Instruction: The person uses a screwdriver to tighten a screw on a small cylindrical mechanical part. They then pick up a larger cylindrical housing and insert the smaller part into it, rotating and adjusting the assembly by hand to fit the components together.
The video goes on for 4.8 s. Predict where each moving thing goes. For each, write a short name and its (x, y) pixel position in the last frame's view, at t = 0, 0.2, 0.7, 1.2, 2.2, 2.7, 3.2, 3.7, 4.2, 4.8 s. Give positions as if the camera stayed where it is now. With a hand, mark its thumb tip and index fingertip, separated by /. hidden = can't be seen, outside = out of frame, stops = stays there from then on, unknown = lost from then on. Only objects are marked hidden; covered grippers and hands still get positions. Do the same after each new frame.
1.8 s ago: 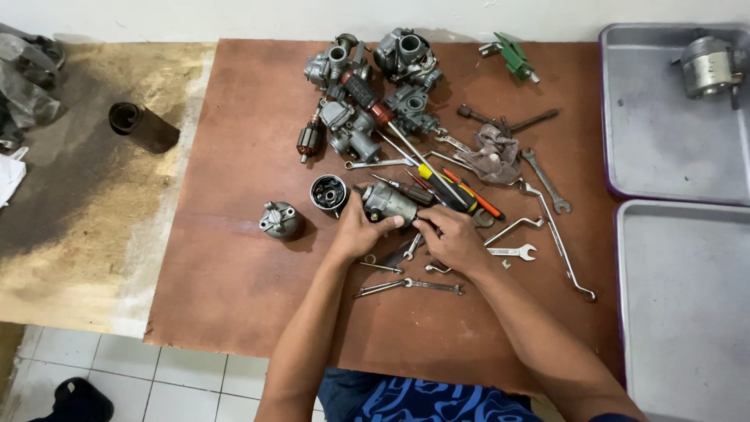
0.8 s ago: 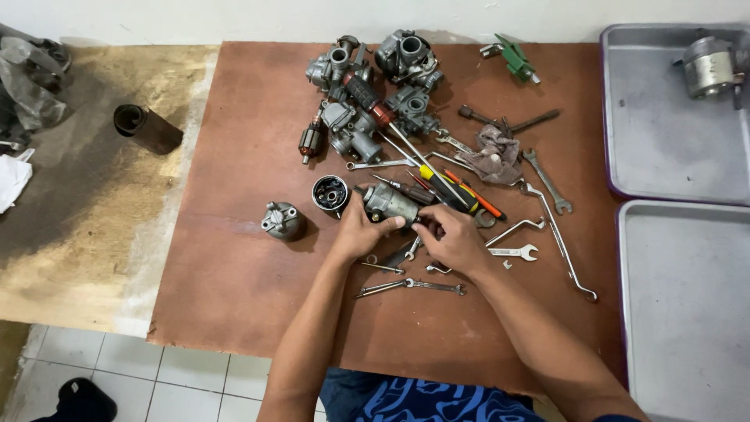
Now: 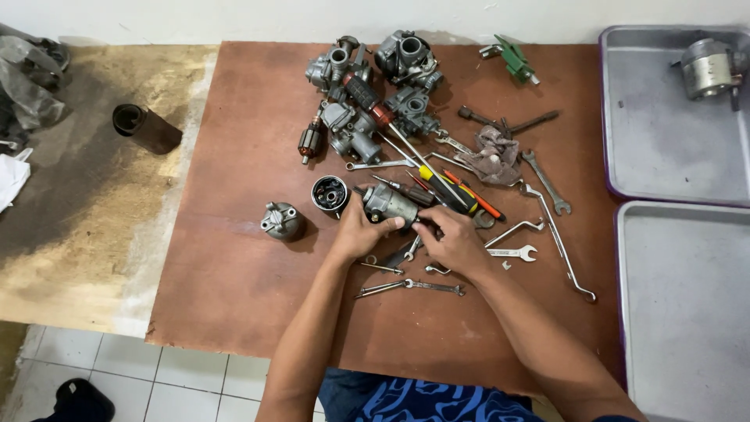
small silver combination wrench: (415, 245) (415, 245) (415, 245) (415, 245) (415, 245) (415, 245) (418, 234) (432, 220) (447, 178) (445, 184)
right hand: (415, 225)/(417, 215) (417, 221)/(416, 218) (417, 223)/(418, 215) (416, 220)/(416, 216) (417, 223)/(417, 217) (424, 217)/(419, 214) (439, 226)/(428, 225) (449, 225)/(443, 218) (457, 193)/(451, 172) (438, 197)/(438, 186)

